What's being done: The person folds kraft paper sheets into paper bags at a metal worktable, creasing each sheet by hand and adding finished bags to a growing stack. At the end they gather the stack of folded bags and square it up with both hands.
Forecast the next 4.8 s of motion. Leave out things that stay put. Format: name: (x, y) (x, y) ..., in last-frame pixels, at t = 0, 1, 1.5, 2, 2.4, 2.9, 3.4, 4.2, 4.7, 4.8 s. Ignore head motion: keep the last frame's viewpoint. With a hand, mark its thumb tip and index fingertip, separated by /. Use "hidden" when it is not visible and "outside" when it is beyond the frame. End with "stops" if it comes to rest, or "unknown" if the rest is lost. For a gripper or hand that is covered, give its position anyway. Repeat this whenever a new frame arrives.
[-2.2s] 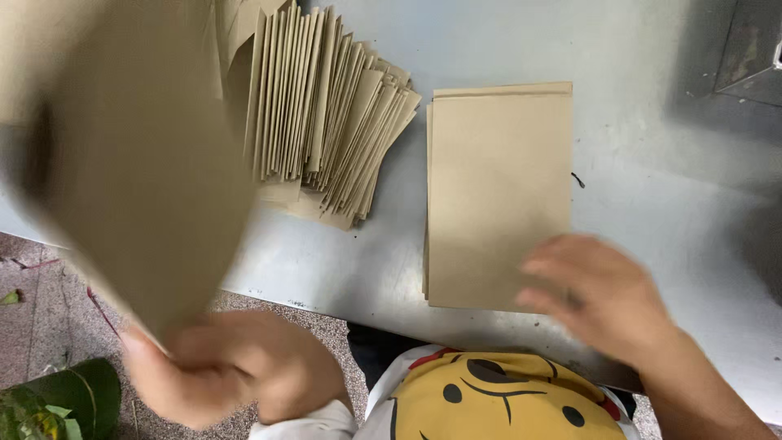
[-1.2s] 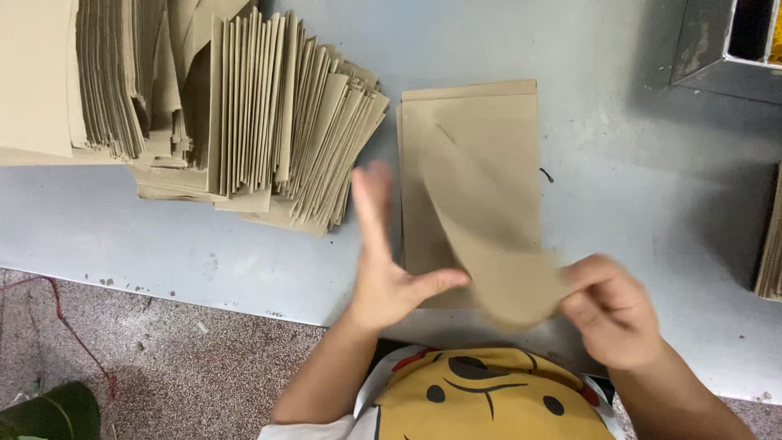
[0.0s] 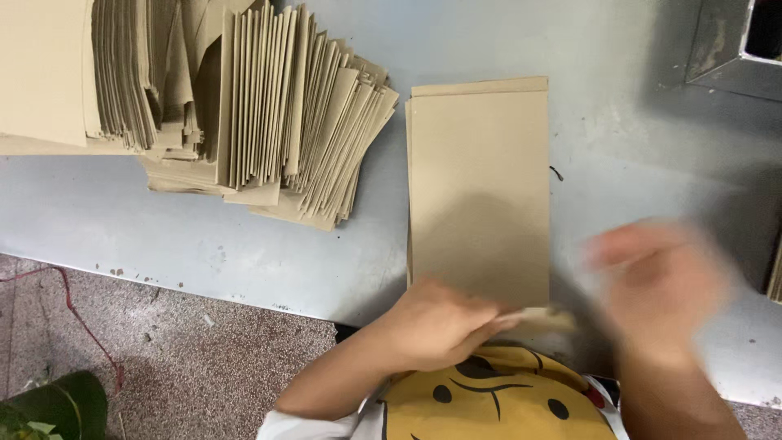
kraft paper sheet: (525, 323) (99, 159) (257, 84) (222, 89) (222, 89) (222, 89) (222, 89) (222, 89) hidden hidden
kraft paper sheet: (480, 199) (480, 199) (480, 199) (480, 199) (480, 199) (480, 199) (479, 195) (479, 196) (457, 230) (465, 240)
left hand: (505, 330)/(504, 319) (214, 259)/(164, 229) (291, 129)/(273, 121) (450, 298)/(453, 272) (464, 302)/(469, 290) (462, 306)/(469, 296) (445, 311)/(450, 297) (470, 292)/(453, 285) (463, 263)/(426, 190) (468, 259)/(449, 223)
right hand: (563, 268)/(569, 255) (522, 285)/(525, 256) (503, 310)/(499, 276) (508, 315)/(504, 280) (504, 314)/(494, 273) (506, 309)/(487, 271) (512, 305)/(495, 269) (492, 314)/(489, 263) (529, 262)/(523, 228) (530, 250)/(565, 195)

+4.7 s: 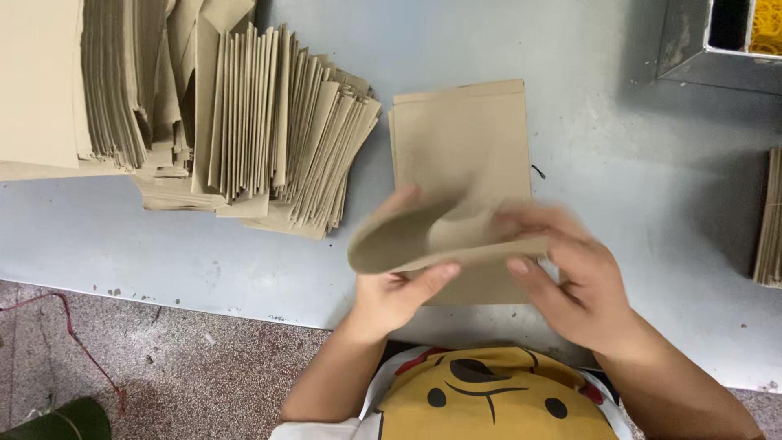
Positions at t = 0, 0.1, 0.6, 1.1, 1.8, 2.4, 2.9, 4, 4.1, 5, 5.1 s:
kraft paper sheet: (446, 232) (454, 241) (476, 242) (539, 288) (246, 125) (244, 106) (256, 133) hidden hidden hidden hidden
thick stack of folded paper bags: (283, 125) (283, 125) (283, 125) (283, 125) (283, 125) (283, 125) (295, 128) (479, 143) (502, 164) (461, 222) (458, 226)
left hand: (455, 265)/(415, 195) (460, 261)/(440, 226) (446, 247)/(436, 226) (499, 302)/(487, 302) (174, 196)/(155, 161) (258, 158)/(237, 128) (355, 170)/(294, 51) (432, 292)/(337, 164) (457, 287)/(363, 159) (476, 264)/(401, 164) (481, 271)/(410, 168)
right hand: (521, 260)/(511, 227) (520, 248)/(549, 192) (520, 234)/(506, 212) (579, 219)/(590, 227) (488, 315)/(475, 282) (489, 309)/(480, 275) (380, 197)/(367, 146) (550, 214)/(536, 135) (551, 236)/(534, 162) (427, 324)/(436, 160) (437, 324)/(460, 148)

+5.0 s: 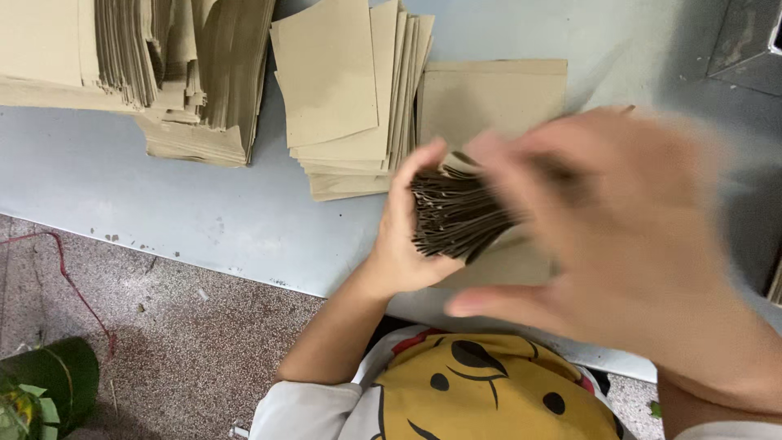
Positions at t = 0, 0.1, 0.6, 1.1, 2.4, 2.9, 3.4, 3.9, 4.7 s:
thick stack of folded paper bags: (483, 205) (479, 209) (503, 234) (519, 212) (532, 214) (528, 219) (537, 222) (520, 218) (513, 215)
small bunch of folded paper bags: (346, 88) (346, 88) (346, 88) (346, 88) (346, 88) (305, 90) (531, 234) (525, 237) hidden
left hand: (484, 250)/(421, 138) (488, 258)/(430, 143) (441, 291)/(349, 167) (469, 243)/(415, 161) (440, 87)/outside (315, 81)/(258, 17) (412, 222)/(366, 124) (469, 216)/(401, 125) (439, 283)/(389, 105)
right hand: (435, 305)/(468, 135) (445, 306)/(496, 125) (510, 276)/(519, 174) (510, 266)/(520, 211) (565, 199)/(573, 165) (550, 219)/(572, 173) (561, 200)/(562, 170) (550, 230)/(560, 180) (572, 240)/(541, 179)

